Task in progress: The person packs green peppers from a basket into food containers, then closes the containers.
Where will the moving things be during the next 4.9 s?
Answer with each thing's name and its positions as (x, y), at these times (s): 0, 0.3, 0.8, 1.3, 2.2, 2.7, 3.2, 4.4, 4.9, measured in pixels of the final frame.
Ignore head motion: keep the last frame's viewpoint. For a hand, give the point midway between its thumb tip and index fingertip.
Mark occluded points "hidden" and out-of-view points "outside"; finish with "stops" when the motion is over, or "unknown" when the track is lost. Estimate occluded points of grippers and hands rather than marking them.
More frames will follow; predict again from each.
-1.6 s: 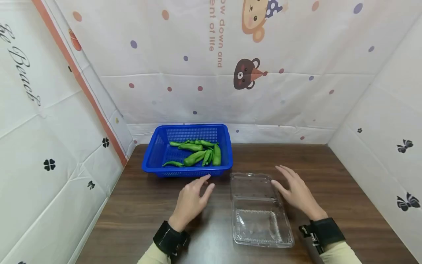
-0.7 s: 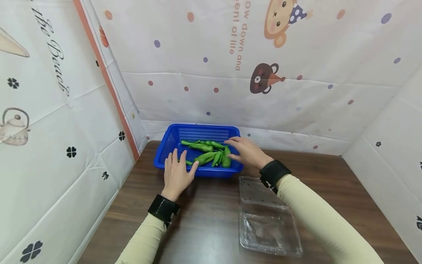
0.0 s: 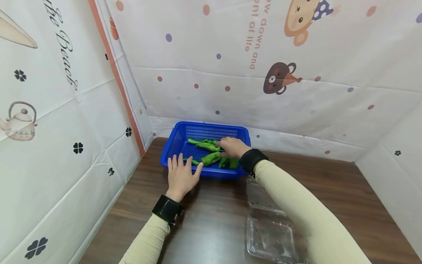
large green pepper: (211, 158) (211, 158) (206, 159) (205, 160) (205, 158) (206, 154) (212, 146) (245, 142) (262, 142)
left hand: (197, 162) (197, 164) (196, 166) (196, 164) (196, 165) (197, 165) (198, 165) (205, 167) (213, 165)
right hand: (219, 153) (213, 154) (207, 159) (205, 161) (205, 160) (205, 155) (210, 147) (245, 143) (262, 144)

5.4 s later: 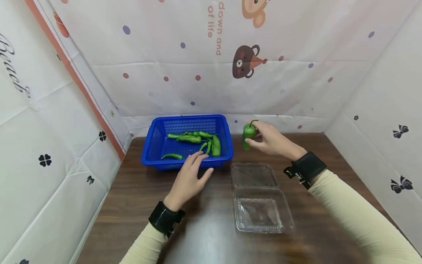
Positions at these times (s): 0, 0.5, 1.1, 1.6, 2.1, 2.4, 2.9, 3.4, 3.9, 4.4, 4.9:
large green pepper: (249, 135) (255, 148) (256, 163) (259, 176) (259, 184) (257, 186) (255, 196) (254, 201) stops
left hand: (211, 164) (232, 185) unknown
right hand: (248, 137) (254, 146) (255, 161) (256, 173) (257, 184) (256, 188) (254, 198) (253, 202) stops

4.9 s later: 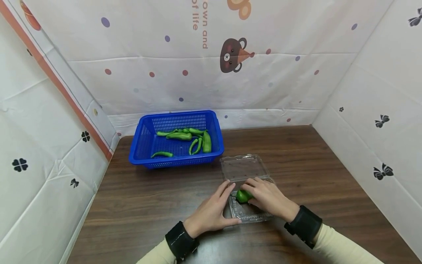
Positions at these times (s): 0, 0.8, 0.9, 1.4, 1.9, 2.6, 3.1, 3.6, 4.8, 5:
left hand: (240, 204) (240, 203) (240, 203) (239, 200) (227, 188) (196, 165) (182, 160) (167, 153) (159, 152) (158, 152)
right hand: (247, 198) (247, 197) (247, 198) (246, 194) (237, 178) (218, 166) (212, 158) (209, 147) (191, 136) (191, 135)

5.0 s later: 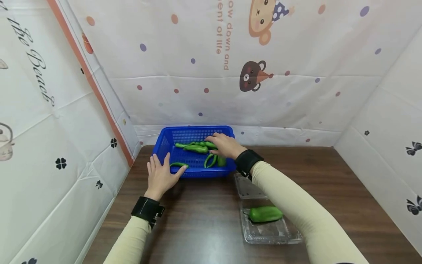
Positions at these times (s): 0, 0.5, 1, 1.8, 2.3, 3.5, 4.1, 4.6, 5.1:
thin curved green pepper: (211, 144) (211, 144) (211, 144) (205, 145) (205, 145) (208, 142) (209, 142) (212, 147) (217, 153)
right hand: (208, 147) (206, 146) (205, 142) (204, 145) (204, 145) (206, 141) (206, 141) (210, 146) (219, 152)

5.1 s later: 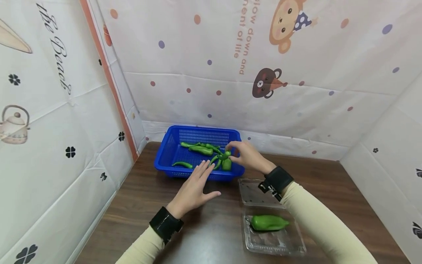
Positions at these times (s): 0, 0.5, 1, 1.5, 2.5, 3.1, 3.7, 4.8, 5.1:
thin curved green pepper: (224, 156) (230, 161) (235, 168) (243, 175) (263, 197) (272, 207) (271, 223) (268, 231) (268, 231)
left hand: (218, 180) (240, 206) (251, 222) (253, 227) stops
right hand: (228, 156) (236, 160) (244, 168) (254, 177) (277, 202) (286, 212) (286, 225) (280, 231) (282, 231)

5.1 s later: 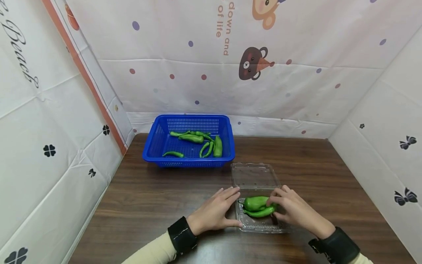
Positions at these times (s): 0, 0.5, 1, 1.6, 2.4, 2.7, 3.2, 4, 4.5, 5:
right hand: (273, 214) (275, 215) (274, 216) (274, 215) (273, 215) (271, 212) (272, 212) (271, 211) (270, 211) (268, 202)

